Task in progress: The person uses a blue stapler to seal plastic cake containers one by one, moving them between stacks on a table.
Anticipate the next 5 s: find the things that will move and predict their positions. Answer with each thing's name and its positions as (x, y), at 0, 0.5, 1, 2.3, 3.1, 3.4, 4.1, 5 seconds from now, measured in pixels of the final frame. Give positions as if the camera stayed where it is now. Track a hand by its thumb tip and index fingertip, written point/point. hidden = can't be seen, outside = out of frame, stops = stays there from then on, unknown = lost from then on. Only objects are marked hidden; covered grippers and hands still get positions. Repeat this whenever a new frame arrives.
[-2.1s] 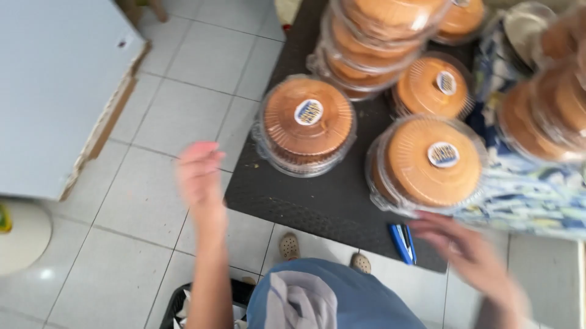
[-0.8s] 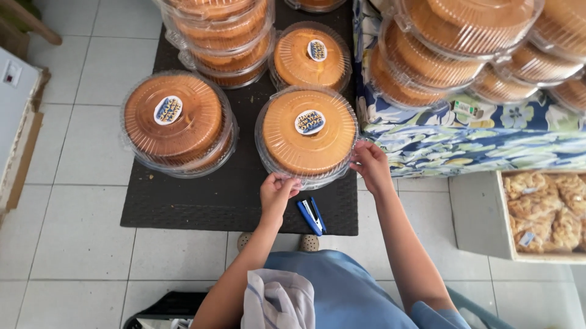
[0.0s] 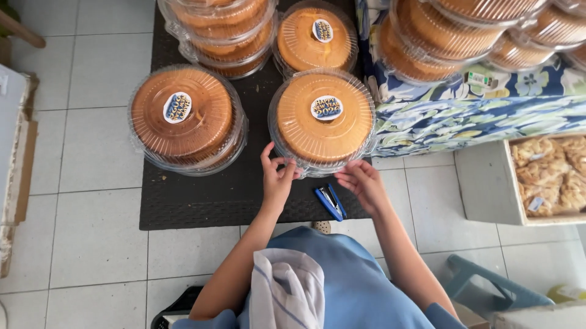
blue stapler: (331, 202) (329, 199) (326, 211) (221, 180) (269, 167) (385, 154) (396, 161) (234, 211)
dark brown cake in clear container: (182, 114) (182, 114) (182, 114) (184, 117) (191, 125) (312, 91) (331, 99) (305, 100)
yellow-swirled cake in clear container: hidden hidden hidden hidden hidden (187, 133) (187, 133) (207, 125)
left hand: (293, 162)/(271, 144) (243, 185)/(242, 176) (113, 145)/(109, 135) (144, 138)/(144, 127) (165, 175)/(154, 168) (270, 141)/(255, 139) (298, 146)/(270, 126) (174, 155)/(170, 148)
right hand: (349, 165)/(349, 165) (327, 208)/(347, 182) (325, 224)/(336, 205) (209, 165)/(216, 170) (248, 158)/(256, 143) (365, 138)/(372, 139) (387, 139)/(384, 143) (227, 195)/(227, 191)

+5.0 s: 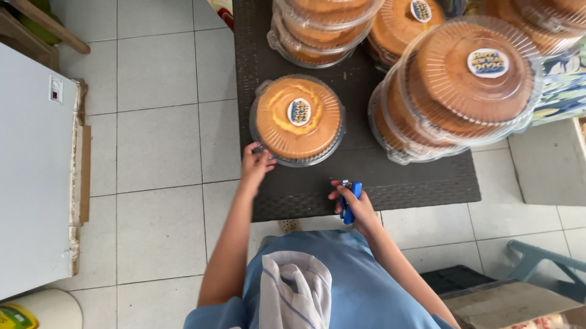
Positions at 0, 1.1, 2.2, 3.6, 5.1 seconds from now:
blue stapler: (350, 201) (355, 208) (381, 117) (260, 167) (263, 169)
yellow-swirled cake in clear container: (298, 119) (316, 157) (338, 166) stops
orange-brown cake in clear container: outside outside outside (254, 100) (266, 104)
left hand: (265, 151)/(258, 144) (277, 178)/(275, 172) outside (206, 105)/(207, 92) (226, 71)/(222, 82)
right hand: (337, 186)/(332, 183) (340, 197)/(345, 201) (384, 79)/(363, 86) (251, 148)/(258, 152) (266, 150)/(268, 152)

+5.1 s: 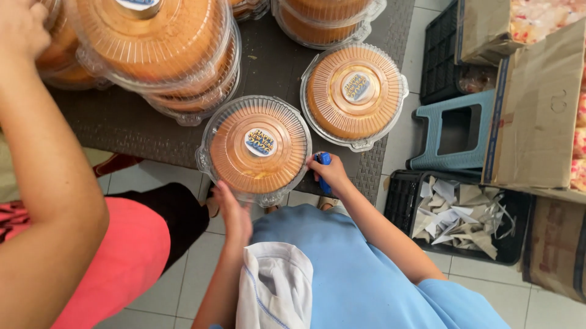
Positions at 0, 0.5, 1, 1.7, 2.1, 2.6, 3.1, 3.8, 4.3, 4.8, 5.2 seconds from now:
blue stapler: (323, 172) (320, 175) (327, 181) (322, 183) (321, 185) (319, 184) (355, 191) (315, 188) (291, 194) (294, 213) (296, 205)
orange-brown cake in clear container: (257, 148) (255, 150) (255, 149) (259, 147) (257, 147) (255, 147) (249, 148) (252, 161) (247, 160) (245, 156) (249, 155)
left hand: (216, 177)/(214, 188) (291, 186)/(292, 181) (292, 180)/(290, 182) (295, 177)/(292, 179) (311, 168)/(309, 170) (305, 164)/(309, 170) (181, 183)/(178, 180) (211, 183)/(213, 179) (213, 157)/(211, 157) (210, 185)/(212, 185) (207, 180)/(209, 179)
right hand: (304, 163)/(306, 162) (302, 165)/(303, 169) (306, 167)/(307, 176) (302, 173)/(304, 178) (300, 175)/(308, 179) (295, 176)/(299, 179) (336, 179)/(322, 185) (295, 173)/(312, 150) (269, 183)/(292, 154) (293, 188)/(293, 187) (292, 182)/(292, 186)

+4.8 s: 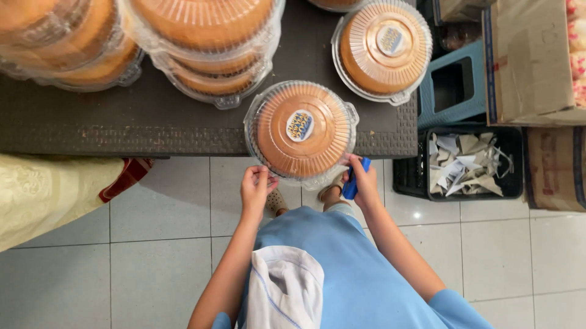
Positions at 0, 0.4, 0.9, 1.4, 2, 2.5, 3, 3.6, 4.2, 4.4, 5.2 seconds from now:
blue stapler: (355, 178) (353, 172) (358, 161) (361, 191) (318, 200) (319, 195) (274, 201) (277, 201) (270, 200) (266, 200) (318, 204)
left hand: (266, 168)/(265, 170) (260, 165)/(258, 166) (270, 174)/(269, 174) (274, 171)/(280, 178) (324, 147)/(346, 134) (318, 173)/(344, 151) (318, 174)/(345, 153) (317, 174)/(344, 152) (282, 187)/(281, 184) (279, 179)/(277, 180) (265, 163)/(269, 160)
right hand: (351, 153)/(347, 155) (345, 150)/(343, 155) (350, 142)/(349, 145) (389, 180)/(370, 174) (338, 184)/(327, 185) (325, 171)/(319, 179) (291, 186)/(277, 186) (287, 178)/(279, 183) (281, 174)/(275, 178) (282, 175)/(276, 182) (340, 186)/(326, 182)

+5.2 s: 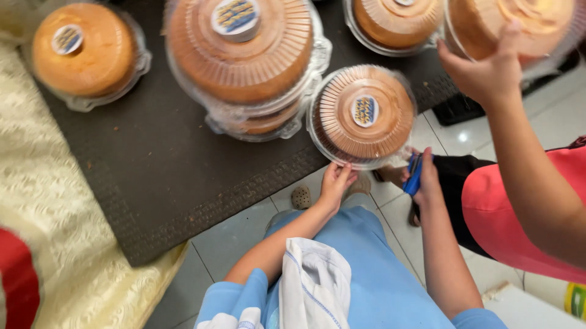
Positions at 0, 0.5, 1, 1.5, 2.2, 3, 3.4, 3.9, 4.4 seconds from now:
blue stapler: (414, 174) (399, 176) (295, 209) (245, 161) (243, 170) (241, 169) (244, 163) (236, 213) (232, 211)
orange-brown cake in clear container: (363, 114) (333, 172) (212, 205) (153, 178) (149, 176) (152, 171) (145, 171) (146, 179) (146, 180)
left hand: (350, 162)/(349, 158) (302, 198)/(305, 200) (182, 221)/(186, 218) (189, 212)/(188, 211) (168, 221)/(171, 222) (196, 213)/(196, 216) (198, 205)/(195, 211) (208, 202)/(208, 208) (210, 204)/(211, 208)
right hand: (428, 147)/(407, 150) (382, 160)/(386, 163) (271, 200)/(279, 202) (222, 151)/(234, 152) (224, 172)/(231, 167) (222, 175)/(228, 167) (225, 167)/(233, 163) (219, 194)/(224, 212) (214, 197)/(221, 207)

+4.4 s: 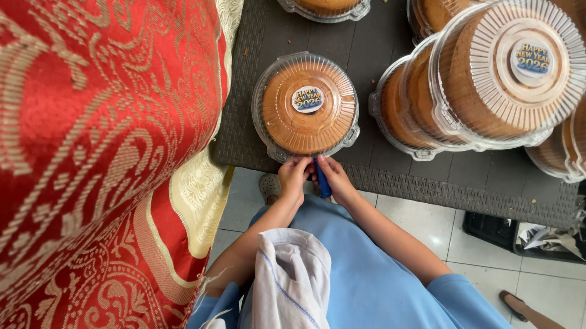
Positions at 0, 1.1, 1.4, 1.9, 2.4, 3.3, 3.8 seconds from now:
blue stapler: (321, 176) (347, 193) (398, 197) (439, 200) (501, 196) (525, 154) (509, 163)
orange-brown cake in clear container: (307, 106) (313, 105) (301, 88) (300, 67) (298, 52) stops
left hand: (312, 158)/(310, 161) (313, 156)/(321, 155) (274, 143)/(275, 139) (300, 105)/(306, 110) (354, 94)/(356, 90) (430, 113)/(424, 104) (421, 110)/(420, 98)
right hand: (319, 156)/(314, 166) (330, 172)/(331, 193) (388, 172)/(379, 193) (428, 174)/(419, 193) (507, 182)/(485, 173) (512, 135)/(519, 138) (501, 141)/(503, 142)

